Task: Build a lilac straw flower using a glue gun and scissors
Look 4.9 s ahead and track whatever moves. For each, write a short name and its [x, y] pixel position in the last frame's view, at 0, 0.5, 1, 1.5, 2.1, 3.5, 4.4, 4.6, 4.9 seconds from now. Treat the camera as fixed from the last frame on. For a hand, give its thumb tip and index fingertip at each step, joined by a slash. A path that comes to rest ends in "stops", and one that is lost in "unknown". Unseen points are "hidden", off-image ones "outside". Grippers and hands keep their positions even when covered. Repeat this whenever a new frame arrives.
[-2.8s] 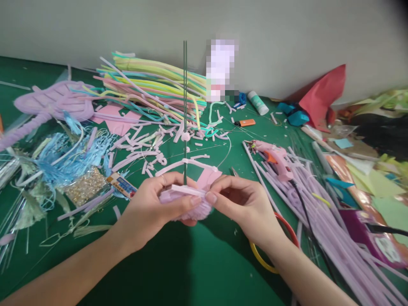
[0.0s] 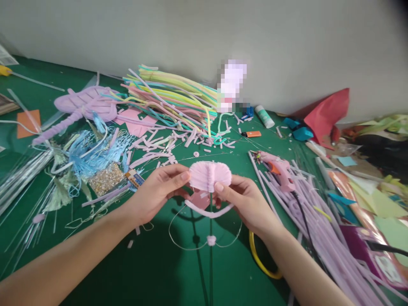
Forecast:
lilac pipe-cleaner flower on green wire stem: [210, 176] [204, 177] [202, 178] [199, 179] [198, 177] [190, 178] [208, 178] [204, 180] [204, 178]
left hand: [193, 173]/[194, 180] [197, 178]/[190, 180] [200, 177]/[194, 179] [201, 184]/[195, 182] [201, 180]/[194, 179] [186, 152]/[183, 165] [201, 171]/[199, 179] [200, 170]/[198, 180] [200, 168]/[200, 177]
right hand: [213, 187]/[211, 195] [219, 179]/[216, 199] [212, 184]/[208, 197] [233, 171]/[233, 192] [224, 174]/[221, 178] [217, 178]/[190, 195] [222, 175]/[205, 190] stops

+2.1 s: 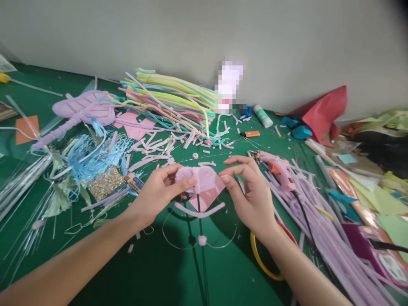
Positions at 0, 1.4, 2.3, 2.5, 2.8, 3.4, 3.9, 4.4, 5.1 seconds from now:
lilac pipe-cleaner flower on green wire stem: [198, 178] [189, 180] [207, 180] [204, 182] [203, 180] [150, 177] [174, 171] [181, 174] [188, 182]
scissors with red and yellow handles: [260, 239] [260, 239] [260, 239] [260, 239] [260, 239] [260, 239] [260, 239] [260, 221] [249, 229]
left hand: [200, 182]/[194, 181] [184, 154]/[181, 168] [200, 173]/[198, 181] [199, 172]/[197, 182] [199, 170]/[199, 179] [169, 160]/[161, 163] [164, 146]/[190, 148] [179, 165]/[189, 156] [183, 170]/[189, 159]
right hand: [223, 175]/[221, 180] [216, 180]/[189, 197] [221, 176]/[204, 192] [219, 176]/[204, 194] [221, 175]/[203, 191] [183, 212]/[187, 207] [192, 194]/[193, 201] [263, 241]/[270, 218] unknown

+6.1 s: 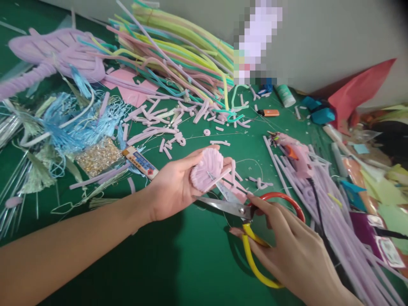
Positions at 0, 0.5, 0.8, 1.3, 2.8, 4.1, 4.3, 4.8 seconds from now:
scissors with red and yellow handles: [251, 216] [257, 213] [257, 214] [254, 217] [254, 216] [255, 215] [255, 216] [264, 225]
left hand: [203, 153]/[217, 146] [204, 151]/[224, 150] [207, 157]/[221, 149] [206, 159]/[219, 150] [208, 159]/[220, 147] [210, 158]/[222, 147] [209, 158]/[222, 147] [207, 155]/[220, 147]
right hand: [238, 228]/[249, 200] [246, 224]/[257, 195] [240, 228]/[256, 197] [242, 233]/[249, 202] [253, 224]/[253, 205] [248, 232]/[253, 210] [249, 231]/[253, 212] [255, 241]/[259, 213]

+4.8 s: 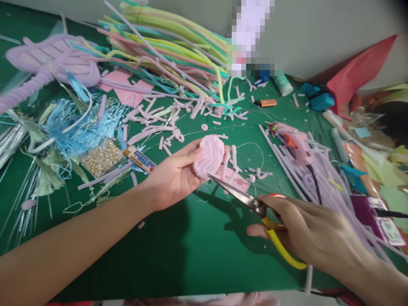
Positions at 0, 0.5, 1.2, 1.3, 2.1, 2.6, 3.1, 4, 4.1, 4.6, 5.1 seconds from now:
lilac pipe-cleaner flower on green wire stem: [209, 157] [204, 159] [204, 165] [203, 163] [204, 160] [204, 162] [204, 164] [199, 161] [201, 161] stops
scissors with red and yellow handles: [262, 211] [266, 203] [270, 194] [280, 196] [273, 149] [234, 166] [294, 149] [261, 208] [259, 207] [255, 200] [255, 199]
left hand: [204, 149]/[217, 140] [213, 162]/[213, 143] [214, 159]/[219, 147] [211, 157]/[216, 144] [213, 160]/[214, 144] [216, 161]/[215, 148] [220, 161]/[221, 149] [196, 144]/[210, 136] [198, 144]/[212, 135] stops

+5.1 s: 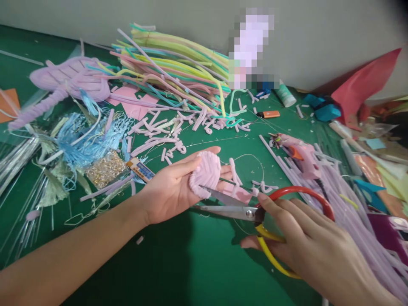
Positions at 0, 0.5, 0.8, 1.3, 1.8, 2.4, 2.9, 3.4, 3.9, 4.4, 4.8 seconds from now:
lilac pipe-cleaner flower on green wire stem: [205, 175] [205, 174] [206, 175] [205, 174] [205, 169] [205, 169] [202, 166] [201, 165] [202, 165] [201, 163] [199, 164]
left hand: [201, 158]/[216, 149] [201, 157]/[216, 149] [201, 158]/[217, 151] [201, 158]/[218, 147] [210, 171]/[216, 145] [208, 172]/[216, 148] [206, 169]/[210, 144] [206, 168]/[210, 142] [206, 169]/[207, 138] [206, 165]/[210, 136] [202, 161]/[208, 136]
right hand: [248, 237]/[259, 202] [249, 237]/[260, 201] [249, 236]/[258, 202] [248, 241]/[258, 204] [246, 239]/[259, 206] [257, 226]/[257, 205] [246, 228]/[268, 217] [249, 237]/[267, 221] [247, 228]/[268, 223] [241, 256]/[252, 210] [249, 253]/[262, 207]

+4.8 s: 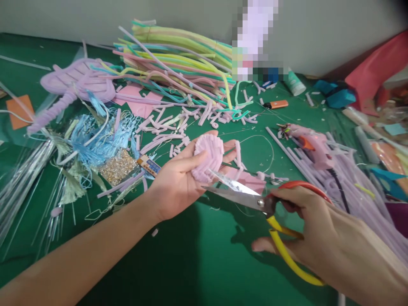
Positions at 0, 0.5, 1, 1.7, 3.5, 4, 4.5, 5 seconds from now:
lilac pipe-cleaner flower on green wire stem: [208, 158] [207, 158] [207, 158] [206, 158] [215, 155] [223, 165] [225, 166] [224, 169]
scissors with red and yellow handles: [268, 207] [259, 206] [257, 199] [255, 202] hidden [283, 221] [287, 224] [285, 227]
left hand: [211, 154]/[216, 130] [208, 149]/[218, 132] [200, 140]/[219, 132] [196, 132]/[226, 138] [226, 155]/[205, 136] [230, 165]/[211, 148] [232, 164]/[215, 151] [238, 158]/[237, 145]
right hand: [263, 243]/[274, 198] [257, 216]/[260, 191] [260, 203]/[260, 181] [245, 224]/[257, 186] unknown

